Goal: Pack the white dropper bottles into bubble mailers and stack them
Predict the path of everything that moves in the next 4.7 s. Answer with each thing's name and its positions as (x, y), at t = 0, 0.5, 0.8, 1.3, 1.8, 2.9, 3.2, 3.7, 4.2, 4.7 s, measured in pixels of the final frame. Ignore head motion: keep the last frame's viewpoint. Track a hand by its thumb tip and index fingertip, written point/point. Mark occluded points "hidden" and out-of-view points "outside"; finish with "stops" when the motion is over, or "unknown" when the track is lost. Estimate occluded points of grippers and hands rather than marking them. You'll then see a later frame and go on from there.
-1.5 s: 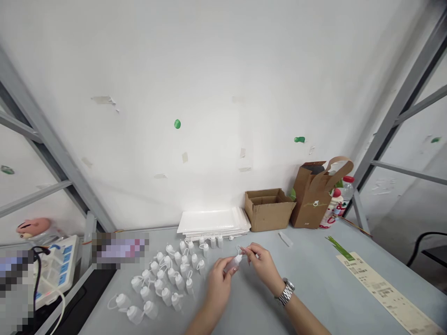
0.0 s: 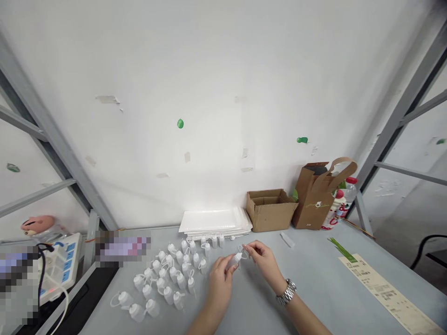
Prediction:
white dropper bottle: (235, 261) (238, 262) (237, 262) (236, 259) (237, 257) (217, 255) stops
white dropper bottle: (287, 240) (287, 240) (287, 240) (287, 240) (287, 240) (287, 240) (287, 240) (282, 240) (248, 257) (246, 256)
left hand: (233, 264)/(236, 256) (235, 267)/(241, 259) (236, 265)/(240, 258) (236, 262)/(238, 255) (237, 263)/(228, 247) (235, 281)/(242, 272) (234, 279)/(244, 270) (238, 275)/(242, 277) (236, 273)/(236, 255) (238, 263)/(233, 248)
right hand: (245, 244)/(246, 252) (244, 247)/(247, 259) (244, 246)/(246, 258) (248, 244)/(243, 247) (238, 252)/(236, 251) (214, 254)/(214, 253) (246, 237)/(243, 237) (278, 239)/(280, 240) (247, 259)/(244, 256) (247, 257)/(242, 251)

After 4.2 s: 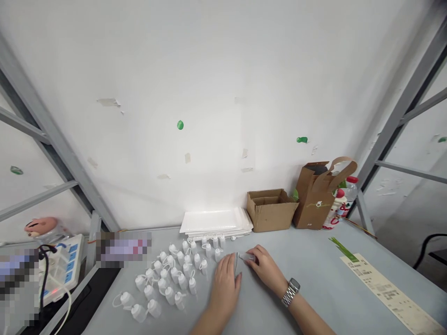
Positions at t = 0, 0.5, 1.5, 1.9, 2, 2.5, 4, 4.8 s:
white dropper bottle: (249, 258) (247, 256) (241, 263) (240, 262) (239, 263) (240, 261) (238, 267) (237, 269)
left hand: (237, 273)/(236, 255) (239, 263)/(234, 249) (237, 261)/(238, 251) (236, 259)/(238, 250) (236, 257)/(237, 251) (231, 258)/(238, 249) (230, 261)/(239, 255) (230, 263)/(239, 254)
right hand: (248, 259)/(245, 257) (248, 257)/(243, 252) (239, 268)/(240, 267) (242, 266)/(238, 264) (239, 266)/(236, 263) (241, 265)/(240, 263) (241, 273)/(234, 264) (240, 272)/(234, 266)

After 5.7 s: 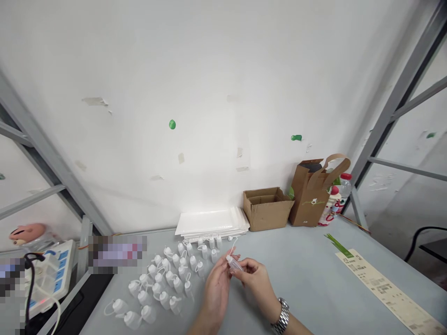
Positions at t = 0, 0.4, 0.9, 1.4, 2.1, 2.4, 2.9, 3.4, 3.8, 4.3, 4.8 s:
thin white cap tether: (233, 248) (225, 250) (228, 257) (218, 271) (223, 267) (222, 267) (222, 266) (223, 267) (230, 266) (231, 255) (234, 262)
white dropper nozzle cap: (230, 238) (230, 238) (230, 238) (230, 239) (232, 238) (232, 238) (232, 240) (242, 249) (240, 258) stops
left hand: (227, 262)/(233, 250) (227, 261)/(231, 248) (230, 259)/(236, 255) (232, 263)/(228, 256) (237, 265)/(235, 260) (236, 264)/(235, 259) (236, 263)/(234, 259) (236, 263)/(233, 257) (237, 266)/(236, 260) (235, 272)/(235, 258) (232, 269)/(230, 251)
right hand: (230, 270)/(233, 271) (232, 273)/(234, 275) (233, 269)/(230, 278) (233, 243)/(227, 241) (235, 239)/(231, 239) (237, 239)/(231, 238) (235, 240)/(232, 241) (243, 246)/(243, 250) (240, 259)/(239, 257) (240, 262)/(243, 265) (239, 261)/(239, 261)

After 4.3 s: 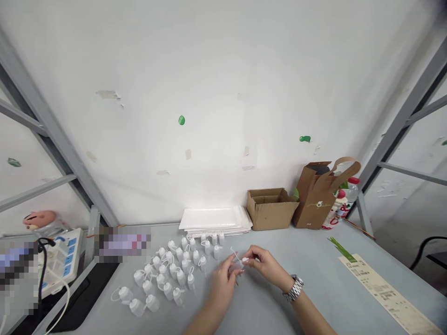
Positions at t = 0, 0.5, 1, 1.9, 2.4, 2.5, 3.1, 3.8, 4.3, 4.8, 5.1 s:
thin white cap tether: (233, 252) (236, 259) (240, 257) (236, 250) (240, 251) (240, 253) (242, 256) (243, 250) stops
right hand: (243, 259)/(246, 263) (242, 258)/(242, 258) (241, 252)/(249, 268) (241, 255)/(245, 265) (239, 252)/(246, 265) (242, 248)/(245, 261) (244, 252)/(240, 251) (247, 246)/(249, 250) (246, 246)/(247, 255) stops

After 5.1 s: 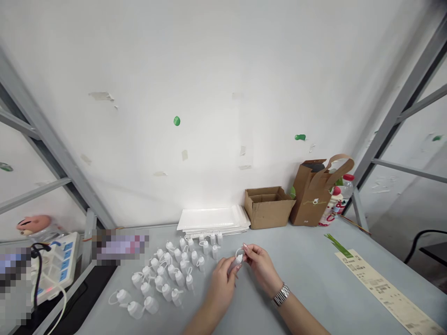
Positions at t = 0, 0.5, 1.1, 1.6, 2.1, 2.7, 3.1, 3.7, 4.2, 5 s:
thin white cap tether: (238, 250) (239, 250) (239, 250) (241, 248) (244, 257) (243, 258) (243, 259) (242, 259) (246, 261) hidden
white dropper nozzle cap: (240, 259) (240, 258) (240, 258) (236, 254) (238, 255) (237, 254) (237, 256) (240, 257) (240, 270) (239, 275)
left hand: (236, 265)/(238, 260) (236, 264)/(238, 262) (236, 264)/(239, 262) (233, 261)/(234, 255) (230, 262)/(236, 251) (229, 261)/(236, 251) (227, 261)/(236, 252) (232, 264)/(238, 255) (238, 270)/(242, 260) (236, 266)/(240, 259)
right hand: (245, 245)/(244, 253) (245, 247)/(246, 255) (245, 246)/(246, 254) (247, 243)/(246, 248) (248, 245)/(248, 243) (246, 246)/(246, 244) (244, 245)/(248, 246) (243, 246)/(246, 247) (247, 254)/(242, 246) (241, 251)/(249, 263)

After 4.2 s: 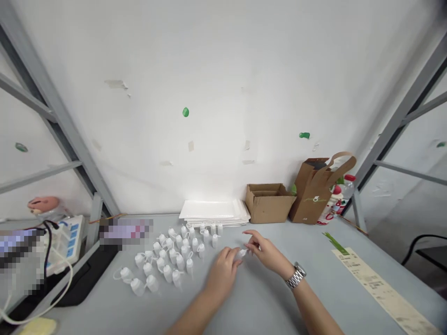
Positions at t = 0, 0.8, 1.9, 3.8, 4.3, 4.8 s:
white dropper bottle: (240, 255) (240, 255) (223, 238) stops
white dropper nozzle cap: (243, 252) (242, 256) (213, 240) (213, 240) (218, 243) (221, 241)
right hand: (248, 245)/(243, 237) (242, 241)/(250, 253) (231, 213)/(233, 214) (227, 217)/(222, 215) (224, 233)/(225, 229) (225, 231)/(224, 229)

